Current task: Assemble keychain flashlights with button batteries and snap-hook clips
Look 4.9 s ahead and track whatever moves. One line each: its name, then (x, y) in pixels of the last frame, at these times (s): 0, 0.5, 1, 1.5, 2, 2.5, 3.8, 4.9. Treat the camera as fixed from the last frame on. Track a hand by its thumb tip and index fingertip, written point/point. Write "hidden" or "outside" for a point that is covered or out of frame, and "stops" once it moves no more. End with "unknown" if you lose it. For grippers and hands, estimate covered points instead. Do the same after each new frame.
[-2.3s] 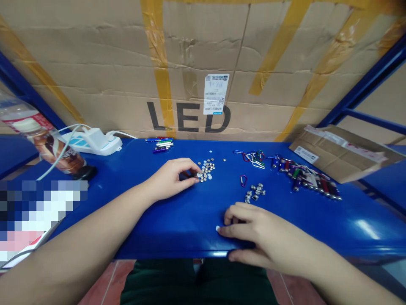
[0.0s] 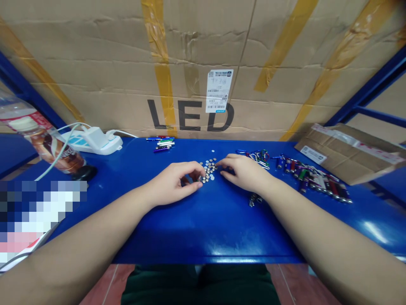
green flashlight body: (192, 179) (193, 179) (195, 179) (196, 180) (193, 177) (191, 176) (204, 178) (206, 179)
silver flashlight end cap: hidden hidden hidden hidden hidden (257, 185) (214, 178) (215, 180)
silver button battery: (216, 167) (216, 166) (212, 178) (207, 181) hidden hidden hidden hidden
left hand: (202, 184)/(204, 179) (202, 186)/(203, 179) (204, 186)/(204, 181) (204, 187)/(206, 183) (202, 183)/(204, 179) (201, 183)/(204, 173) (207, 180)/(211, 182) (210, 183)/(213, 184)
right hand: (222, 171)/(216, 166) (220, 166)/(215, 167) (211, 178)/(213, 177) (209, 183)/(210, 184) (240, 162)/(240, 163) (258, 189)/(258, 186) (214, 180)/(216, 178) (214, 182)/(219, 179)

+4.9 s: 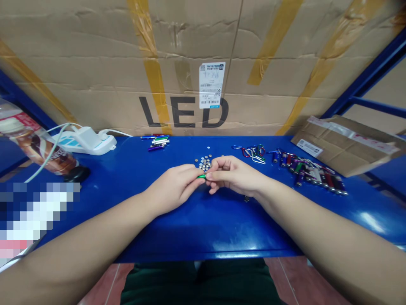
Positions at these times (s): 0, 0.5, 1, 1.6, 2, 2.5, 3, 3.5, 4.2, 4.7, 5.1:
left hand: (204, 180)/(207, 180) (203, 177)/(205, 176) (204, 180)/(209, 175) (201, 177)/(205, 174) (203, 175)/(201, 178) (201, 179)/(196, 184) stops
right hand: (206, 178)/(212, 176) (206, 176)/(210, 185) (204, 174)/(212, 182) (203, 173)/(210, 183) (206, 176)/(213, 185) (204, 179)/(212, 190) (206, 176)/(213, 185) (203, 176)/(211, 186) (208, 178)/(205, 182) (204, 180)/(211, 187) (207, 177)/(206, 182)

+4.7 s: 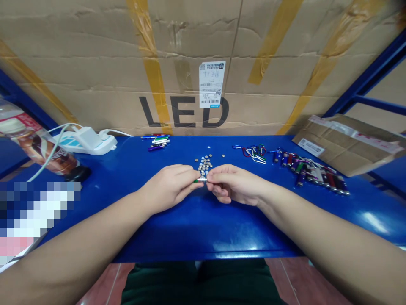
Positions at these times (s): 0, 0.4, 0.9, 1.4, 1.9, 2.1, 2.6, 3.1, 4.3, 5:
green flashlight body: (199, 180) (195, 175) (197, 180) (197, 178) (198, 180) (197, 177) (196, 179) (197, 177) (186, 168) (187, 166)
green snap-hook clip: hidden hidden hidden hidden hidden hidden hidden hidden (265, 151) (255, 146)
silver flashlight end cap: (207, 180) (205, 174) (205, 179) (206, 178) (207, 179) (207, 177) (206, 179) (207, 177) (193, 177) (193, 162)
left hand: (202, 184)/(200, 183) (201, 178)/(198, 181) (202, 184)/(198, 186) (202, 182)/(199, 184) (203, 184)/(199, 185) (202, 181)/(199, 184) (203, 184)/(200, 187) (204, 181)/(204, 179) (195, 170)/(185, 161) (194, 163)/(196, 167)
right hand: (204, 180)/(211, 187) (207, 176)/(206, 182) (203, 177)/(209, 190) (204, 174)/(208, 185) (201, 174)/(211, 188) (206, 177)/(210, 186) (202, 178)/(214, 190) (207, 174)/(216, 186) (271, 153)/(268, 154) (251, 149)/(257, 148)

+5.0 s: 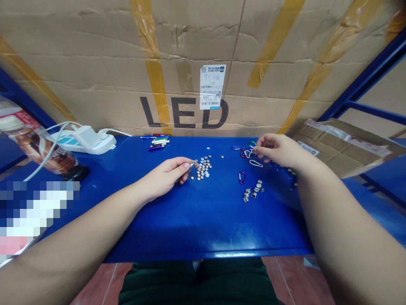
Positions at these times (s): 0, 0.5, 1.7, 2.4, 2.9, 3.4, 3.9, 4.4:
green flashlight body: (187, 167) (191, 171) (195, 175) (276, 148) (271, 152) (265, 156) (274, 157) (274, 157)
green snap-hook clip: (253, 147) (204, 162) (209, 170) (277, 129) (275, 138) (270, 151) hidden hidden
silver flashlight end cap: (193, 163) (197, 168) (200, 175) (272, 138) (270, 143) hidden hidden hidden
left hand: (195, 163)/(196, 167) (200, 166)/(198, 165) (203, 173)/(201, 176) (202, 187)/(203, 182) (203, 188)/(202, 187) (203, 191)/(203, 187) (167, 156)/(168, 150) (158, 155)/(153, 145)
right hand: (249, 151)/(255, 150) (206, 170)/(205, 159) (210, 172)/(207, 170) (272, 130)/(276, 132) (271, 140)/(275, 141) (264, 149)/(270, 150) (272, 152)/(273, 148) (270, 154)/(272, 151)

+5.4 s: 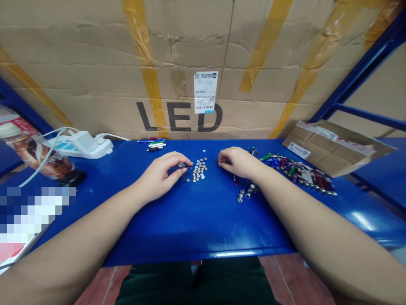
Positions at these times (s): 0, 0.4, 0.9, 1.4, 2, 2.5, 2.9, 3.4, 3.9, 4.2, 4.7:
purple flashlight body: (181, 166) (187, 169) (189, 175) (190, 175) (191, 176) (188, 175) stops
silver button battery: (219, 163) (202, 173) (198, 175) (199, 175) hidden hidden hidden hidden hidden hidden hidden
silver button battery: hidden hidden hidden hidden hidden hidden hidden (204, 164) (205, 166) (196, 176) (195, 179)
left hand: (187, 167)/(192, 166) (192, 176)/(201, 159) (194, 179)/(201, 168) (196, 180)/(199, 172) (198, 183)/(197, 174) (193, 182)/(195, 176) (191, 180)/(194, 176) (192, 179)/(193, 176) (192, 180)/(194, 176) stops
right hand: (221, 163)/(220, 164) (205, 175)/(207, 176) (202, 180)/(202, 182) (202, 177)/(200, 181) (201, 178)/(202, 182) (210, 172)/(208, 171) (214, 171)/(211, 170) (207, 169)/(203, 163) (206, 167)/(205, 168) (198, 177)/(199, 180) (197, 180)/(197, 182)

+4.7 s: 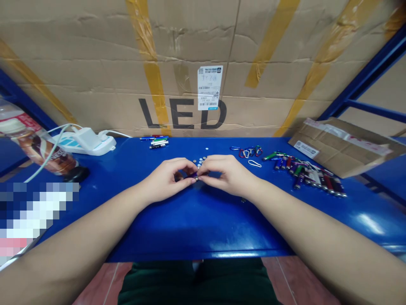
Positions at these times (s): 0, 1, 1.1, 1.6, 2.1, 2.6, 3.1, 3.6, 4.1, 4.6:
silver button battery: hidden (205, 177) (207, 182) (214, 210) (221, 231) (228, 234) (194, 180) (195, 180) (195, 182) (194, 184)
left hand: (197, 179)/(198, 175) (193, 177)/(194, 175) (192, 177)/(194, 175) (189, 178)/(192, 175) (191, 178)/(192, 175) (193, 185)/(194, 180) (194, 187)/(196, 181) (194, 187)/(194, 182) (193, 181)/(193, 163) (193, 187)/(196, 182)
right hand: (200, 178)/(199, 180) (212, 183)/(207, 185) (212, 187)/(209, 189) (221, 230)/(217, 226) (230, 257)/(218, 235) (233, 238)/(226, 241) (197, 183)/(196, 186) (203, 185)/(198, 183) (217, 171)/(209, 166) (217, 175)/(215, 177)

